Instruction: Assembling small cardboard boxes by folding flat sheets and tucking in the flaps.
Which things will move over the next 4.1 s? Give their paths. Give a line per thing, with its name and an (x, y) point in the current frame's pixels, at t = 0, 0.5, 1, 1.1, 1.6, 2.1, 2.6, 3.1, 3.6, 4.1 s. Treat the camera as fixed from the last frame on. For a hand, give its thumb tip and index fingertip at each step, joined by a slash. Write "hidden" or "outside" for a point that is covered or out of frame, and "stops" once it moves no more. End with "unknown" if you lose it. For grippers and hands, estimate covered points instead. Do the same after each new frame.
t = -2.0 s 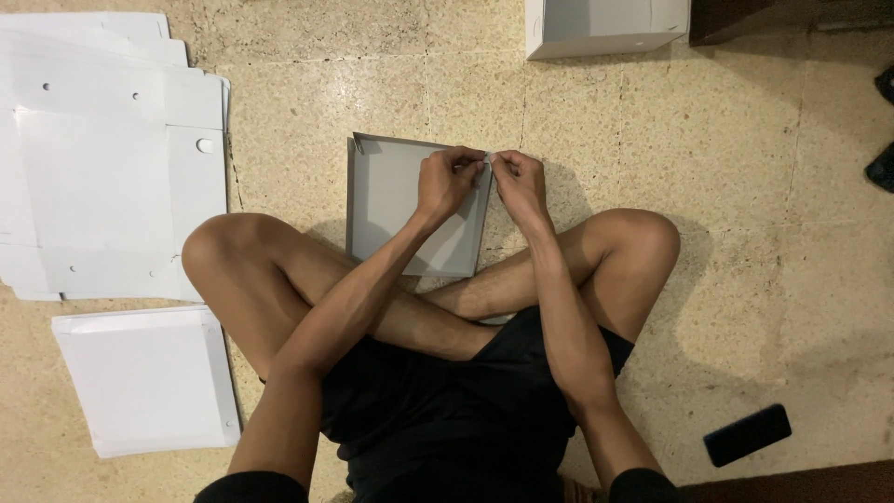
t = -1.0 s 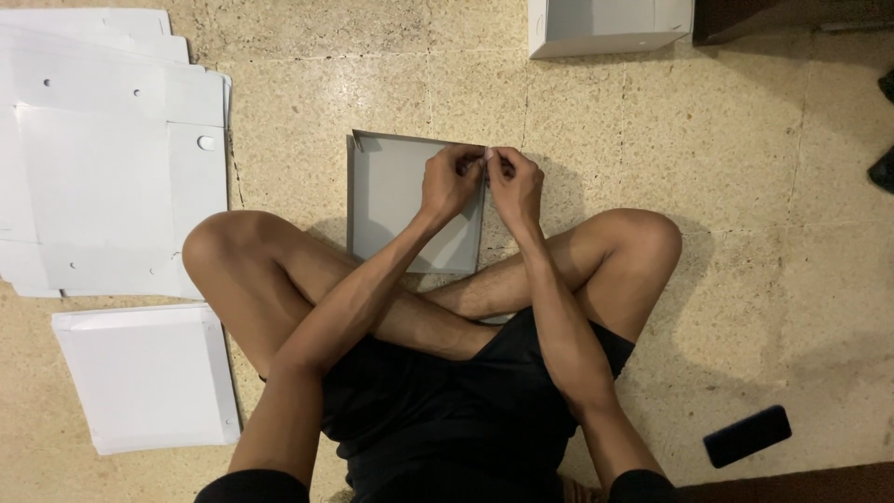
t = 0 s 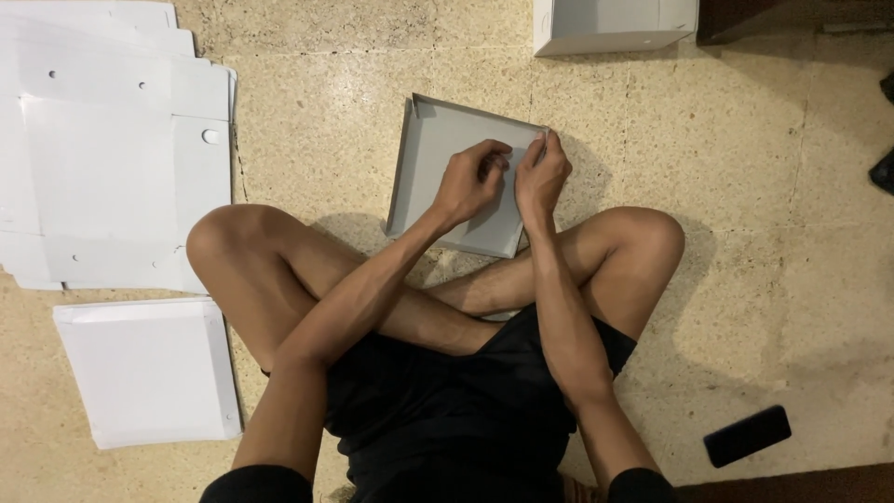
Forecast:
shallow grey cardboard box lid: (465, 176) (465, 179) (465, 176) (465, 176) (463, 175) (459, 173) (438, 156) (436, 130) (444, 131) (448, 122)
left hand: (495, 166)/(509, 154) (495, 173)/(511, 163) (498, 174)/(511, 165) (498, 174)/(511, 164) (496, 174)/(510, 165) (495, 173)/(507, 165) (479, 158)/(485, 155) (464, 165)/(461, 166) (416, 185)/(407, 182) (393, 173)/(383, 176)
right hand: (539, 136)/(536, 136) (540, 135)/(528, 151) (540, 131)/(529, 148) (540, 131)/(529, 148) (537, 131)/(528, 142) (525, 125)/(529, 112) (525, 147)/(527, 151) (496, 209)/(496, 211) (531, 140)/(536, 125) (524, 166)/(528, 174)

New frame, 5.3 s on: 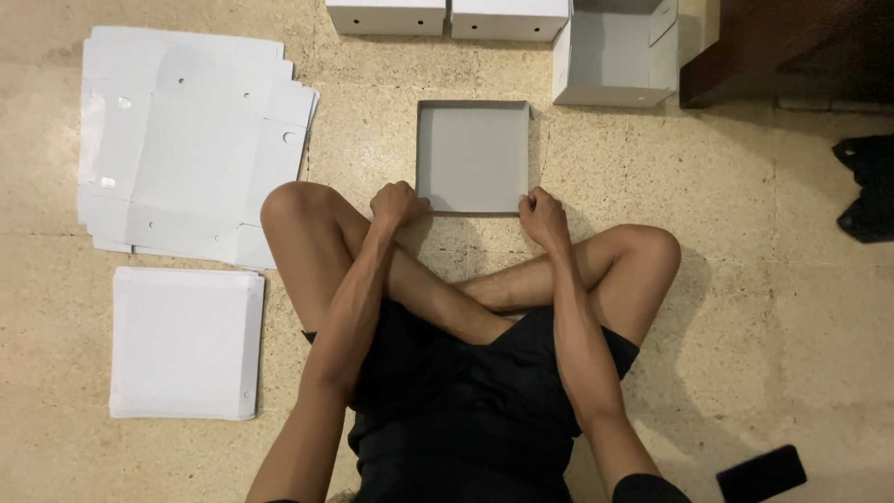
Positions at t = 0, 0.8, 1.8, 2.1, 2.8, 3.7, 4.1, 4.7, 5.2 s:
shallow grey cardboard box lid: (474, 158) (475, 156) (474, 156) (472, 156) (475, 152) (457, 135) (453, 126) stops
left hand: (410, 192)/(407, 205) (412, 194)/(410, 204) (412, 197)/(409, 207) (411, 199)/(406, 203) (417, 202)/(415, 209) (492, 204)/(493, 202) (487, 192)/(488, 193) stops
right hand: (522, 200)/(529, 212) (525, 199)/(531, 211) (523, 199)/(530, 210) (522, 198)/(528, 209) (523, 195)/(529, 207) (512, 186)/(507, 202) (503, 187)/(497, 197) stops

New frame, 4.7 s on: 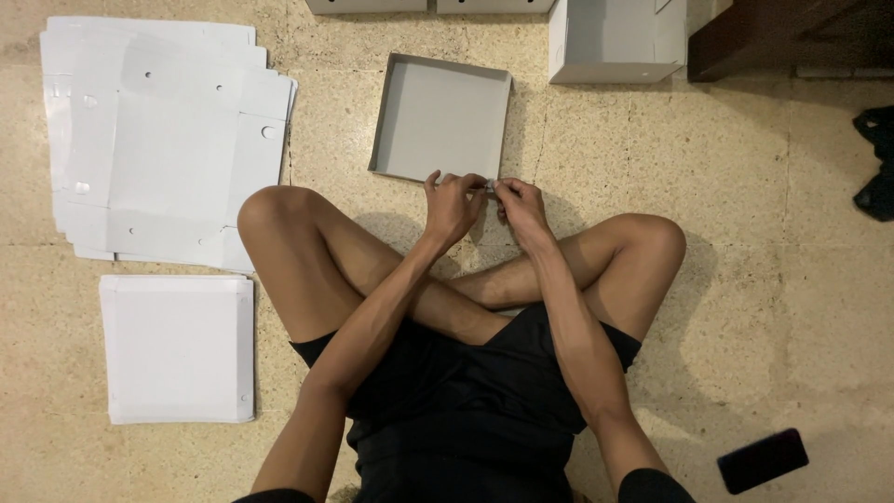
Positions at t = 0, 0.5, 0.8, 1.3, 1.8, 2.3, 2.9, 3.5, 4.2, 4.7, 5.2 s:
shallow grey cardboard box lid: (440, 122) (440, 124) (441, 124) (442, 127) (444, 144) (456, 153) (468, 161) (468, 162) (469, 168) (471, 157) (474, 154)
left hand: (480, 193)/(484, 186) (481, 194)/(486, 187) (480, 193)/(485, 186) (480, 195)/(488, 189) (487, 210)/(494, 194) (450, 188)/(450, 171) (409, 219)/(403, 223) (409, 222)/(405, 220) (409, 226)/(404, 224) (414, 208)/(405, 215) (414, 201)/(407, 207)
right hand: (495, 182)/(489, 190) (494, 184)/(489, 192) (492, 186)/(489, 194) (493, 186)/(488, 194) (498, 203)/(498, 207) (507, 209)/(512, 223) (520, 214)/(527, 232) (520, 217)/(529, 230) (522, 222)/(531, 235) (522, 212)/(531, 229) (524, 211)/(537, 224)

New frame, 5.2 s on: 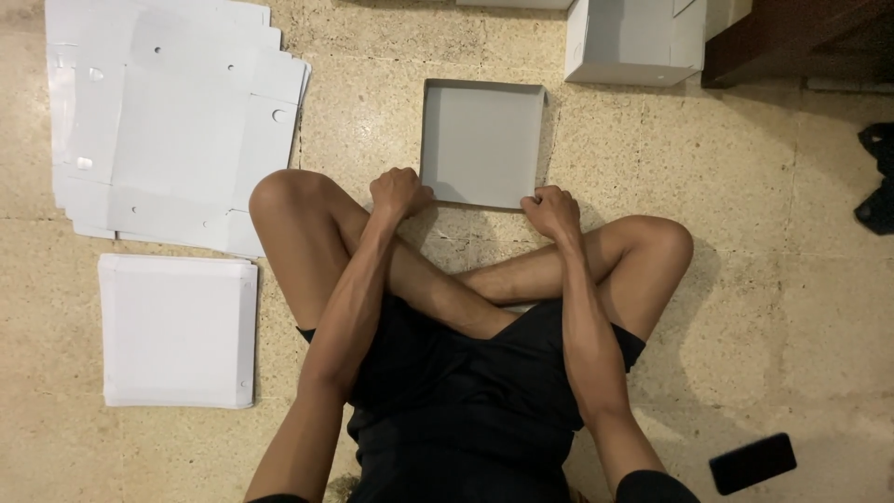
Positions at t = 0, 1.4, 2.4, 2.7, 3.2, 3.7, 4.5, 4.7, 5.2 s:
shallow grey cardboard box lid: (482, 144) (481, 146) (485, 139) (485, 140) (482, 139) (483, 143) (482, 144) (482, 148) (478, 164)
left hand: (418, 189)/(410, 194) (423, 194)/(412, 197) (428, 189)/(416, 196) (431, 191)/(417, 196) (428, 191)/(417, 199) (428, 188)/(417, 197) (417, 188)/(411, 192) (416, 195)/(411, 198) (427, 153)/(417, 154)

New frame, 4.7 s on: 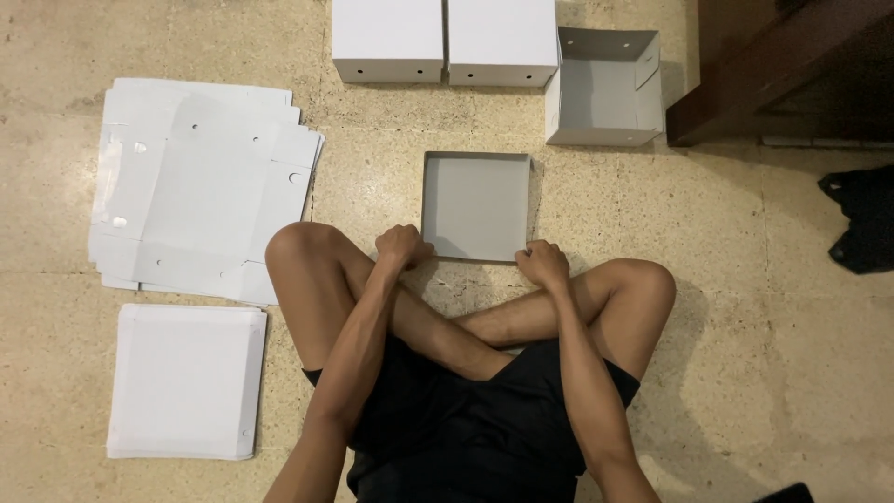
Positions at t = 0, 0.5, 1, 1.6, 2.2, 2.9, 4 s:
shallow grey cardboard box lid: (476, 207) (472, 220) (475, 216) (468, 214) (465, 213) (466, 220) (458, 227)
left hand: (417, 249)/(413, 252) (427, 211)/(418, 212) (531, 191)/(520, 174) (531, 198)/(532, 191) (531, 203)/(533, 194) (509, 195)/(508, 187) (502, 197)/(507, 193)
right hand: (523, 257)/(527, 269) (527, 232)/(535, 246) (541, 182)/(540, 180) (539, 183)/(538, 186) (538, 186)/(538, 190) (523, 194)/(521, 176) (514, 192)/(512, 183)

